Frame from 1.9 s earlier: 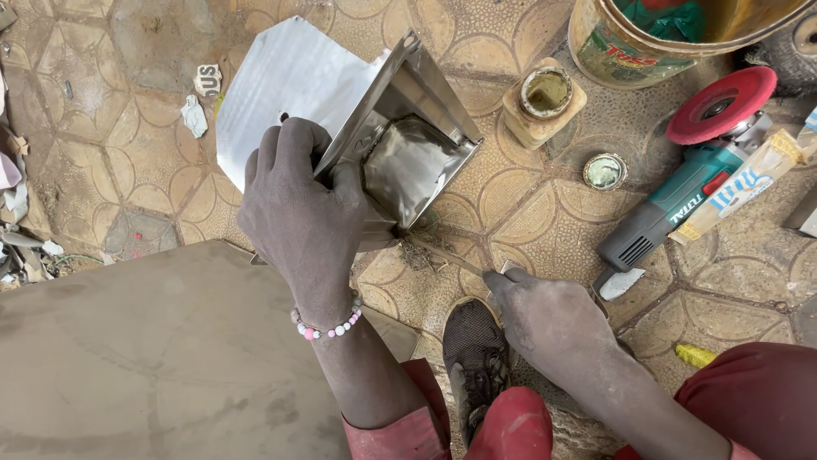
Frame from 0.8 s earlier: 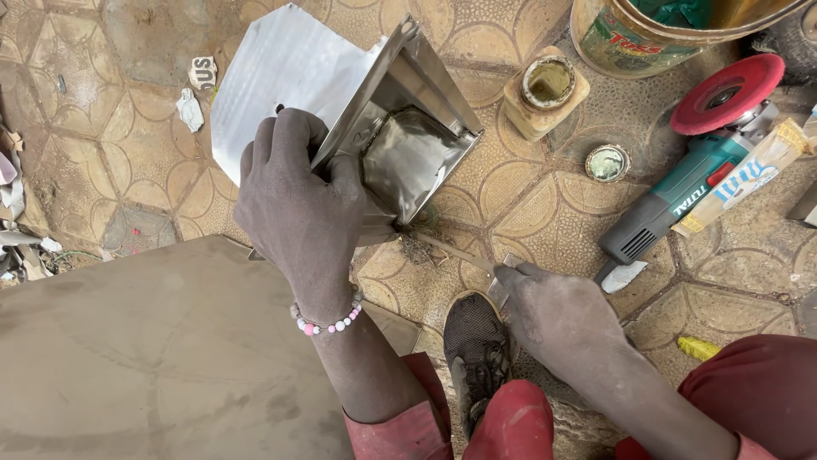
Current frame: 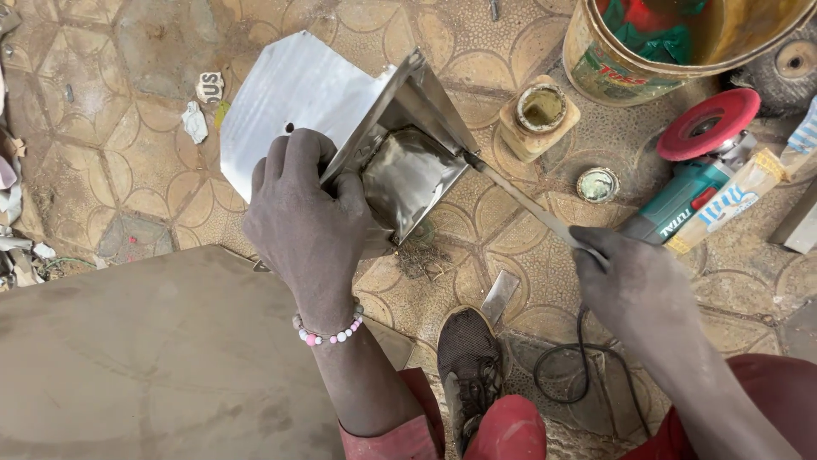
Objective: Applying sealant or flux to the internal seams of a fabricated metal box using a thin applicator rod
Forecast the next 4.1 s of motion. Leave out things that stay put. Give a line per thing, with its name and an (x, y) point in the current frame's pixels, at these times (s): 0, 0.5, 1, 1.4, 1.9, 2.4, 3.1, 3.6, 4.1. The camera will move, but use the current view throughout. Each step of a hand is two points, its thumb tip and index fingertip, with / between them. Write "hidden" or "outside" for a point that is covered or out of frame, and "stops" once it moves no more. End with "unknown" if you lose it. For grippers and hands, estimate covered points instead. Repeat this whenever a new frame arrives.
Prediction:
thin applicator rod: (536, 211) (524, 206) (469, 194) (468, 211) (460, 194) (463, 189) (478, 224) (498, 225) (504, 226)
right hand: (580, 259)/(569, 238) (565, 254)/(560, 233) (493, 230)/(493, 218) (494, 226)/(486, 219) (476, 225)/(477, 214) (479, 226)/(480, 212) (491, 270)/(493, 251) (521, 284)/(520, 264) (529, 291)/(529, 273)

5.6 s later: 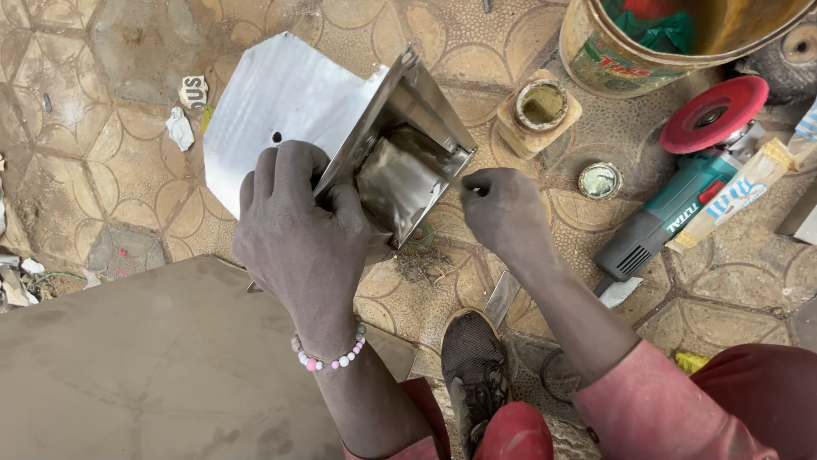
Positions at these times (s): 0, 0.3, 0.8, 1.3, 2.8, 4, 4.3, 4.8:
stainless steel box: (347, 151) (351, 150) (364, 151) (362, 153) (341, 155) (351, 159) (354, 158) (353, 149)
thin applicator rod: (447, 178) (420, 185) (415, 226) (460, 242) hidden hidden (436, 206) (414, 193)
right hand: (460, 200)/(452, 193) (464, 241)/(451, 226) (463, 269)/(449, 256) (519, 266)/(494, 255) unknown

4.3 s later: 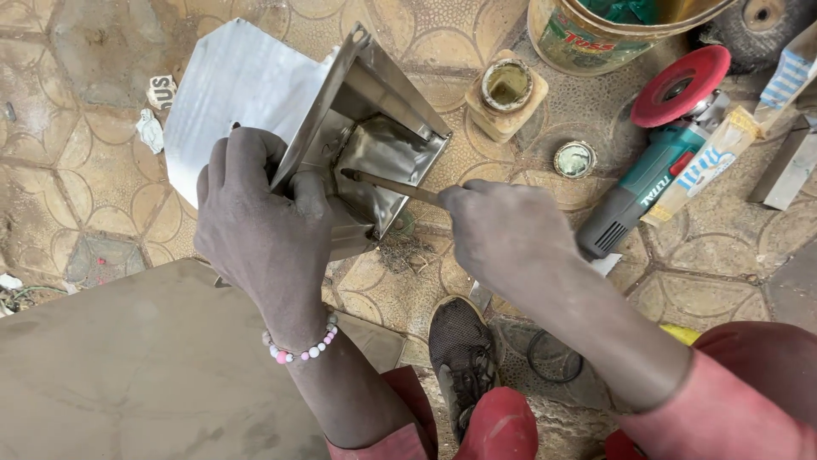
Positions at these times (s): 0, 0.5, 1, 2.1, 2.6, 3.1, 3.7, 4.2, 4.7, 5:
stainless steel box: (311, 141) (310, 132) (316, 133) (316, 132) (319, 132) (317, 134) (308, 132) (279, 129) stops
thin applicator rod: (406, 189) (387, 179) (383, 182) (438, 246) (441, 245) (442, 254) (441, 260) (462, 262) (447, 250) (429, 245)
left hand: (299, 172)/(283, 168) (297, 178)/(284, 166) (298, 183)/(287, 169) (298, 183)/(284, 169) (299, 182)/(286, 169) (298, 183)/(287, 169) (253, 157)/(240, 149) (143, 109)/(133, 81) (147, 99)/(133, 96) (166, 106)/(152, 98)
right hand: (481, 215)/(452, 203) (439, 217)/(426, 211) (433, 223)/(426, 224) (505, 281)/(477, 259) (510, 281)/(479, 254) (516, 292)/(492, 267) (518, 292)/(487, 268) (539, 288)/(519, 263) (522, 280)/(504, 256) (502, 266)/(484, 252)

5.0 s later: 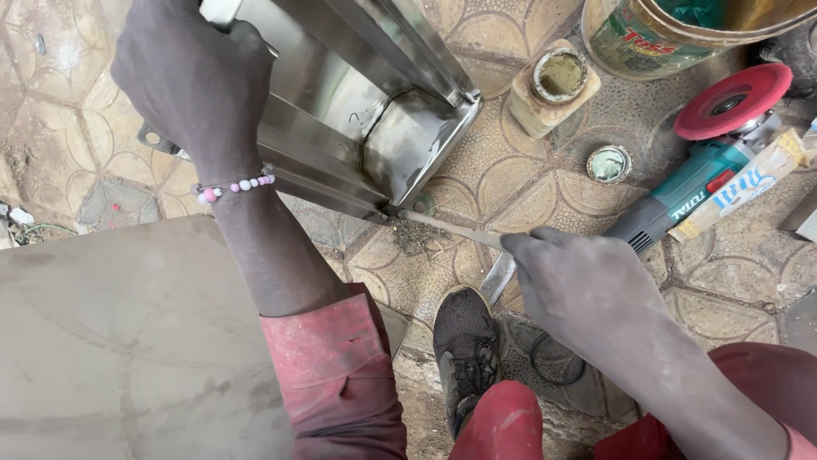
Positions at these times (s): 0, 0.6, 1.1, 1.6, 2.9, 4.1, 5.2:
stainless steel box: (325, 97) (320, 87) (320, 76) (329, 77) (330, 66) (282, 132) (275, 51)
thin applicator rod: (460, 230) (509, 205) (539, 168) (566, 209) (507, 161) (546, 166) (699, 166)
left hand: (217, 53)/(206, 42) (232, 53)/outside (231, 65)/(226, 24) (217, 44)/(212, 19) (201, 49)/(189, 17) (202, 159)/(179, 155) outside
right hand: (532, 260)/(514, 245) (566, 256)/(555, 226) (597, 227)/(591, 201) (630, 294)/(628, 260) (521, 216)/(521, 194) (580, 287)/(578, 245) (780, 319)/(778, 261)

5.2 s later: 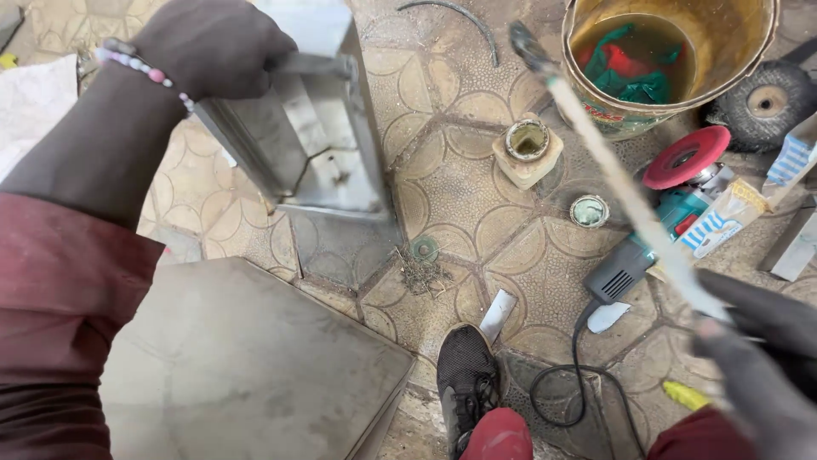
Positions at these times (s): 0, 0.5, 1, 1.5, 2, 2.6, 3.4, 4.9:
stainless steel box: (300, 115) (381, 85) (334, 93) (334, 93) (334, 93) (334, 93) (343, 93) (345, 92)
thin applicator rod: (625, 192) (603, 179) (579, 167) (555, 154) (558, 147) (580, 240) (414, 214) (416, 202)
small square yellowish jar: (527, 152) (527, 152) (527, 152) (534, 160) (539, 148) (519, 119) stops
left hand: (256, 80)/(267, 77) (346, 61)/(345, 61) unknown

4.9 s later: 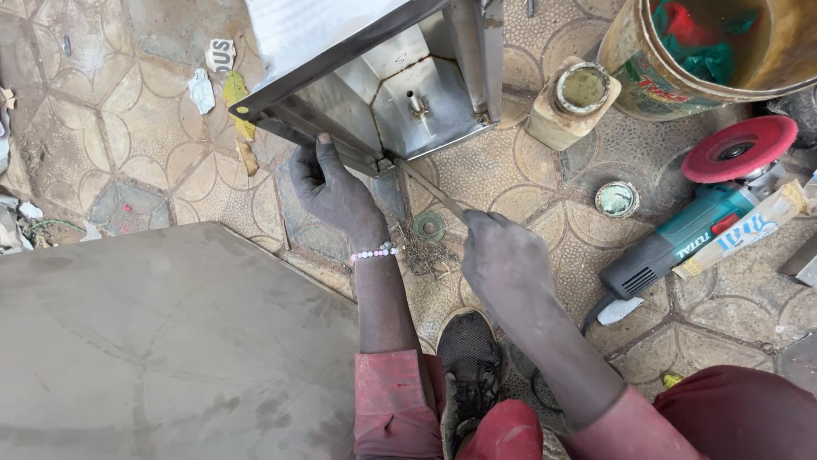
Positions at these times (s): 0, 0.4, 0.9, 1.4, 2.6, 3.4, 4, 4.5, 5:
thin applicator rod: (440, 195) (415, 167) (412, 147) (413, 143) (441, 206) (440, 215) (422, 154) (410, 103) (468, 119)
left hand: (323, 136)/(310, 140) (320, 137)/(310, 141) (322, 136)/(312, 141) (325, 140)/(313, 147) (330, 157)/(317, 166) stops
right hand: (475, 234)/(459, 222) (457, 219)/(446, 205) (446, 195)/(437, 186) (446, 196)/(438, 189) (482, 245)/(470, 240) (481, 253)/(474, 252) (472, 185)/(478, 192) (444, 119)/(448, 116) (478, 134)/(473, 126)

